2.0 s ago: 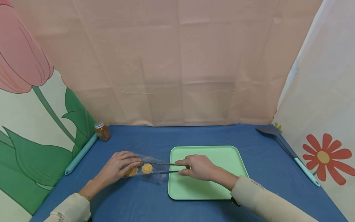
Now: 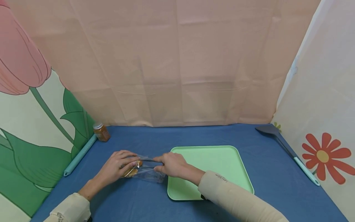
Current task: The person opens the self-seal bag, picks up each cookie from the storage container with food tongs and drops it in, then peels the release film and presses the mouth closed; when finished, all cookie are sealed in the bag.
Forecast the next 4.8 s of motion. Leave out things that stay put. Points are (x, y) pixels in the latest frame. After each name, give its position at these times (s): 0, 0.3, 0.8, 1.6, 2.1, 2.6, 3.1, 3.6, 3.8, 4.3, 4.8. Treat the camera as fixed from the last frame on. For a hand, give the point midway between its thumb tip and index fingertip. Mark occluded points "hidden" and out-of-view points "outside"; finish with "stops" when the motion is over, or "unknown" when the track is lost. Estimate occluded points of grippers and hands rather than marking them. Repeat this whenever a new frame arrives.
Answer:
metal food tongs: (151, 163) (151, 164) (153, 164) (182, 168) (220, 163) (260, 164) (268, 165) (267, 165) stops
right hand: (150, 165) (150, 165) (152, 166) (185, 169) (223, 167) (260, 167) (269, 168) (268, 170) (268, 171) (266, 172) (263, 173)

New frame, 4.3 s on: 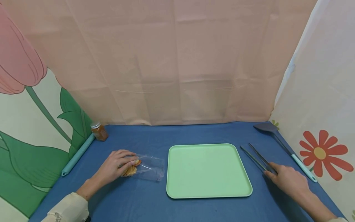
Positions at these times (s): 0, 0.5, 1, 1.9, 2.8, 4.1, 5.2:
metal food tongs: (264, 162) (264, 164) (263, 171) stops
right hand: (265, 170) (262, 170) (219, 152) (163, 161) (159, 159) (159, 149) (159, 148)

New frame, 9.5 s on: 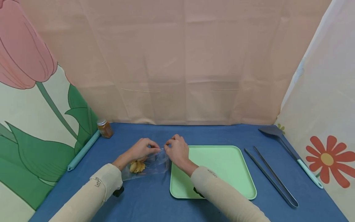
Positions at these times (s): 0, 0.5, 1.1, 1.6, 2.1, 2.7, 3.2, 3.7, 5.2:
thin clear release film strip: hidden hidden hidden hidden hidden (164, 150) (163, 155) (163, 164) (183, 199)
left hand: (159, 151) (159, 151) (159, 149) (157, 147) (157, 147) (157, 146) (155, 145) (154, 144) (152, 143)
right hand: (162, 146) (163, 146) (163, 147) (162, 147) (162, 148) (163, 151) (163, 158) (162, 168) (183, 195)

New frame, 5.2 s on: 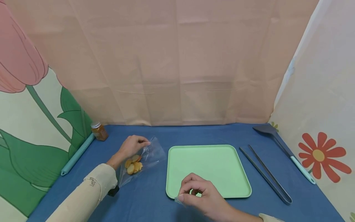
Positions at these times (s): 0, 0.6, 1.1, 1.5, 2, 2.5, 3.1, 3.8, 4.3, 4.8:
thin clear release film strip: (177, 200) (218, 174) (251, 176) (256, 174) (248, 169) (248, 168) (248, 170) stops
right hand: (178, 196) (225, 169) (255, 162) (251, 158) (243, 157) (242, 153) (224, 146) (149, 169) (147, 161) (147, 161)

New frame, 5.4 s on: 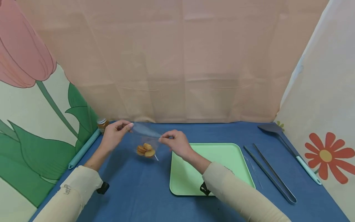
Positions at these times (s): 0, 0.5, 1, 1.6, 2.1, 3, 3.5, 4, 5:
clear self-seal bag: (146, 142) (179, 136) (201, 134) (201, 131) (200, 126) (199, 132) (200, 135) (199, 136) (206, 138)
left hand: (131, 126) (159, 127) (182, 123) (181, 116) (180, 114) (178, 113) (176, 116) (173, 116) (183, 123)
right hand: (157, 140) (190, 126) (216, 123) (220, 117) (219, 115) (218, 115) (222, 117) (223, 120) (225, 122)

